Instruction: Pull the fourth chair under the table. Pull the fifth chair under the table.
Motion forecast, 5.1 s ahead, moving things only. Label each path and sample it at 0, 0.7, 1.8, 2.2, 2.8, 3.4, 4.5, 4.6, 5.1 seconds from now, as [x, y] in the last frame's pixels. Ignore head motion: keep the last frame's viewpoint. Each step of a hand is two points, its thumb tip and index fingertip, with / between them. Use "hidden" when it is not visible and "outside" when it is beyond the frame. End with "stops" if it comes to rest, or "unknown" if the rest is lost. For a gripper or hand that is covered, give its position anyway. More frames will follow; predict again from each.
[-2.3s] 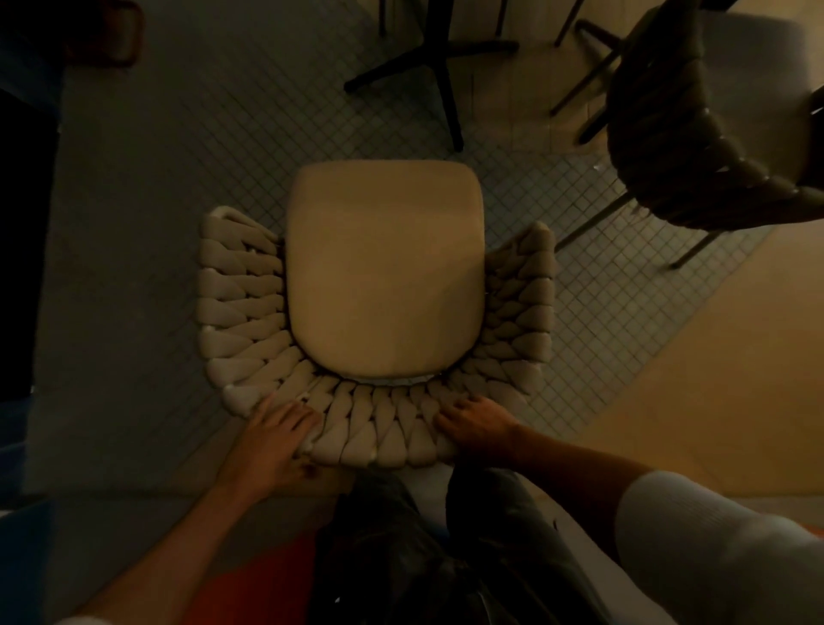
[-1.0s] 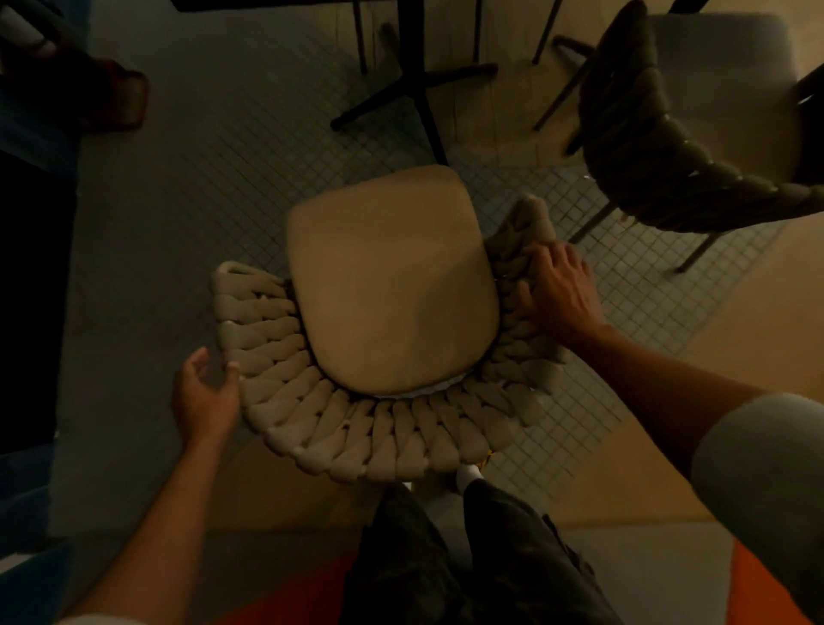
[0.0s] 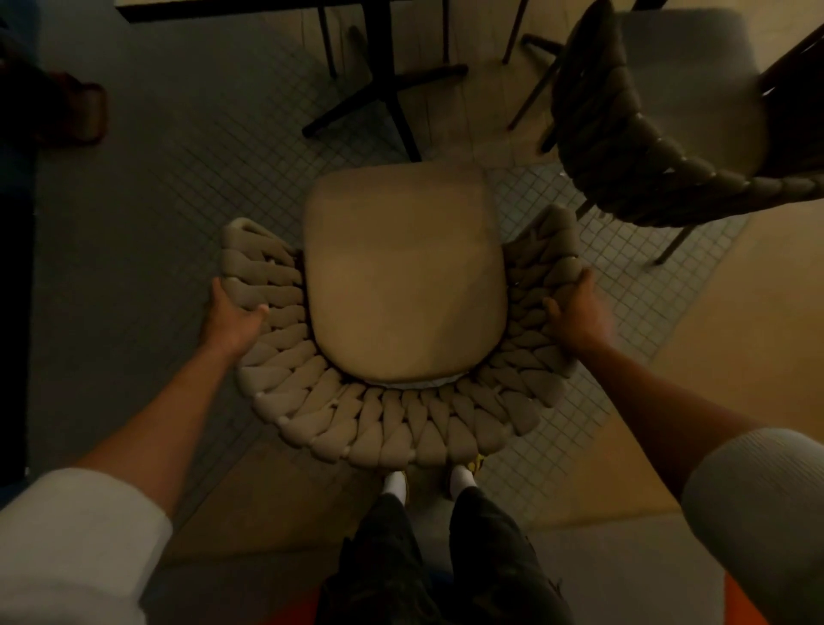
beige woven-back chair: [403, 320] [403, 320] [402, 288] [399, 257] [394, 210] [390, 163] [386, 142] stops
left hand: [268, 309]/[217, 281] [408, 478]/[384, 436] [368, 423]/[383, 382] [368, 379]/[378, 346] [360, 312]/[368, 289] [359, 251]/[370, 226] [356, 257]/[350, 202] [356, 281]/[345, 209] [370, 365]/[369, 319]
right hand: [545, 300]/[580, 273] [451, 453]/[475, 436] [449, 426]/[471, 384] [442, 385]/[461, 346] [434, 316]/[451, 284] [434, 251]/[447, 224] [445, 248]/[452, 196] [443, 272]/[452, 201] [503, 387]/[512, 380]

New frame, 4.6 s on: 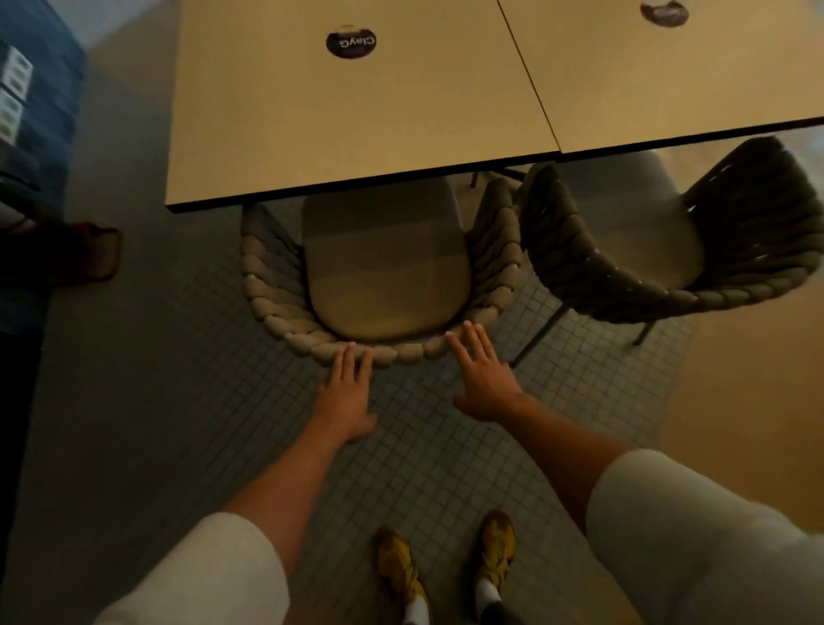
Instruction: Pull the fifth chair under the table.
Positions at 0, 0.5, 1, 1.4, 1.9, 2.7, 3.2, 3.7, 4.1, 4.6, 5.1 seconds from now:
beige woven-back chair: [650, 238] [650, 238] [650, 238] [650, 238] [650, 238] [656, 242] [660, 250] [644, 262] [651, 266] [664, 270] [680, 269]
left hand: [377, 417]/[363, 352] [405, 513]/[398, 462] [567, 463]/[549, 408] [700, 425]/[669, 372] [738, 345]/[693, 308] [664, 222]/[633, 229] [677, 207]/[632, 221] [608, 239]/[575, 245] [596, 263]/[563, 261] [602, 277]/[569, 275] [619, 276]/[588, 272]
right hand: [455, 401]/[455, 337] [530, 522]/[535, 509] [691, 476]/[701, 439] [788, 441]/[786, 398] outside outside outside [788, 199]/[801, 197] [794, 198]/[802, 193] [818, 209]/[823, 204] outside

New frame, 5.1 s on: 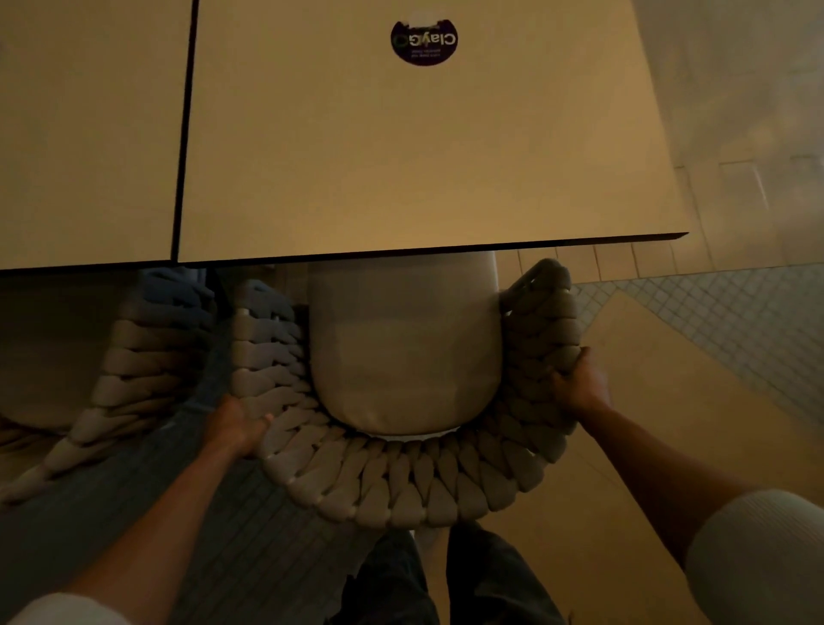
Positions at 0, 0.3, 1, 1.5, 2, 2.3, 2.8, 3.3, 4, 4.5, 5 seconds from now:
beige woven-back chair: [71, 374] [71, 374] [71, 374] [71, 374] [71, 374] [71, 374] [71, 374] [71, 374] [71, 374] [46, 360] [64, 380]
beige woven-back chair: [407, 393] [404, 393] [398, 388] [400, 388] [410, 387] [399, 387] [405, 386] [279, 385] stops
left hand: [275, 418]/[253, 402] [272, 416]/[258, 402] [263, 394]/[229, 393] [261, 395]/[229, 390] [267, 401]/[230, 388] [268, 407]/[232, 391] [271, 409]/[226, 385] [213, 478]/[158, 445] outside outside outside
right hand: [552, 373]/[572, 361] [548, 372]/[569, 363] [541, 353]/[564, 339] [542, 356]/[564, 341] [536, 358]/[563, 351] [537, 364]/[561, 352] [529, 360]/[562, 323] [381, 418]/[392, 374] [12, 541]/[95, 471] [12, 432]/[115, 396] [17, 415]/[108, 402]

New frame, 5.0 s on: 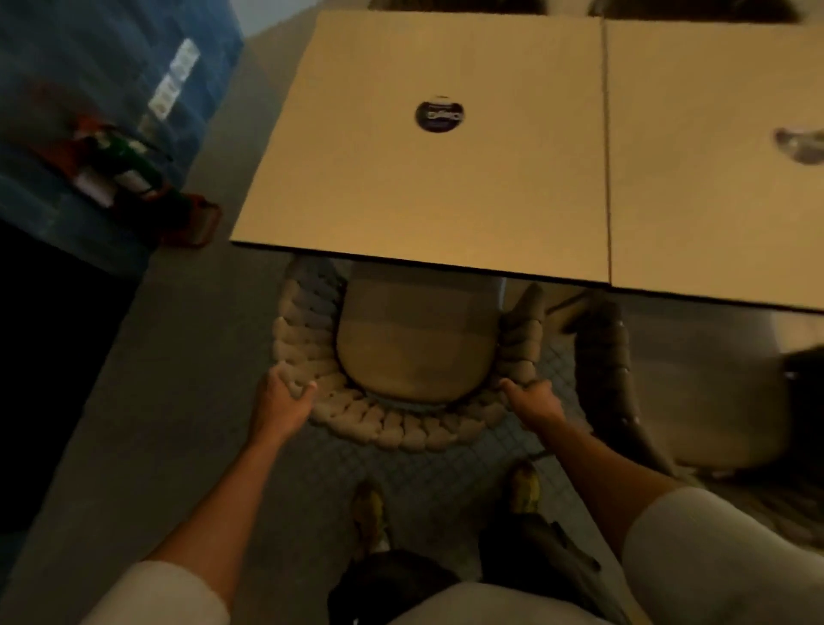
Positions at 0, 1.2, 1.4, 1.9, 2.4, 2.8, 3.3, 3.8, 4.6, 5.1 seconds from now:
beige woven-back chair: [412, 358] [407, 364] [409, 364] [415, 371] [413, 375] [418, 376] [415, 377] [425, 359] [418, 370] [422, 369]
left hand: [314, 388]/[283, 375] [300, 365]/[281, 348] [304, 371]/[284, 352] [319, 394]/[293, 373] [317, 398]/[297, 379] [314, 402]/[290, 380] [310, 395]/[286, 374] [326, 376]/[299, 354] [319, 392]/[292, 373] [325, 396]/[290, 367]
right hand: [501, 379]/[539, 386] [486, 414]/[524, 421] [495, 411]/[529, 416] [524, 390]/[549, 392] [523, 403]/[549, 402] [517, 413]/[545, 412] [510, 420]/[533, 421] [522, 402]/[550, 404] [516, 411]/[541, 410] [509, 412]/[541, 410]

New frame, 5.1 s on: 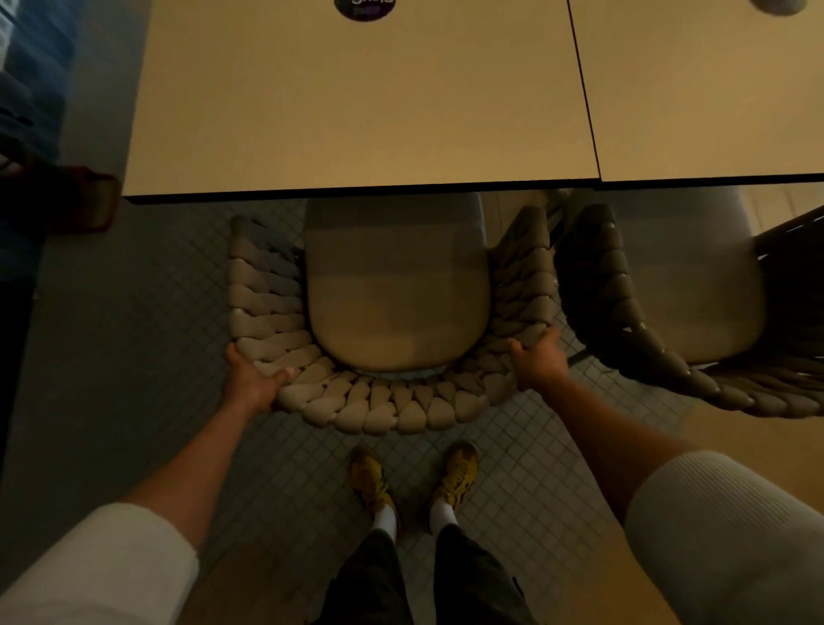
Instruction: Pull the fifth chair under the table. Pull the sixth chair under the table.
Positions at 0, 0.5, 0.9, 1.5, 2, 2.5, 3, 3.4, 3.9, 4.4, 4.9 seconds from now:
beige woven-back chair: [397, 320] [404, 314] [400, 286] [400, 286] [400, 286] hidden hidden hidden hidden hidden hidden
left hand: [295, 372]/[242, 347] [311, 411]/[281, 391] [216, 468]/[195, 443] outside outside outside outside outside outside outside outside
right hand: [510, 342]/[542, 332] [483, 398]/[517, 365] [341, 411]/[363, 365] [13, 384]/[77, 324] outside/[29, 280] outside/[36, 99] [18, 4]/[68, 2] outside outside outside outside

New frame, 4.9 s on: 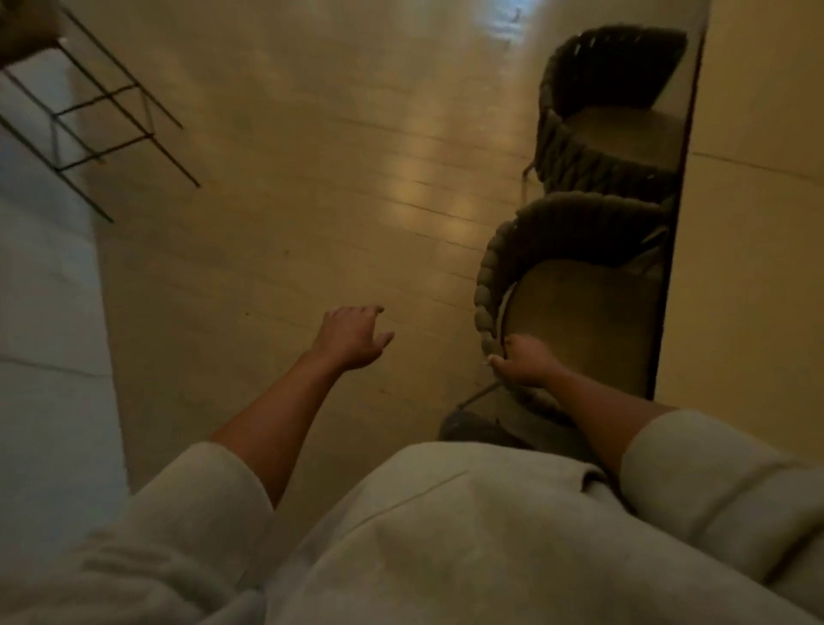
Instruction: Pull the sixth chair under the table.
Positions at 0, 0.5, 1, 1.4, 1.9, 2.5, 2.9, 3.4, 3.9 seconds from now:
beige woven-back chair: [577, 309] [577, 309] [577, 309] [555, 299] [542, 317] [531, 321] [533, 305] [529, 314] [527, 315]
left hand: [394, 330]/[381, 305] [461, 224]/[463, 208] [568, 175]/[570, 176] [613, 168]/[622, 168] [601, 192]/[614, 182] [596, 211]/[613, 197] [602, 195]/[625, 183] [589, 203]/[615, 185] [582, 208]/[604, 192]
right hand: [490, 356]/[507, 352] [480, 256]/[508, 273] [597, 231]/[606, 269] [594, 273]/[580, 313] [557, 310]/[539, 348] [552, 380]/[540, 398] [538, 353]/[531, 369] [543, 365]/[538, 387] [535, 364]/[531, 391]

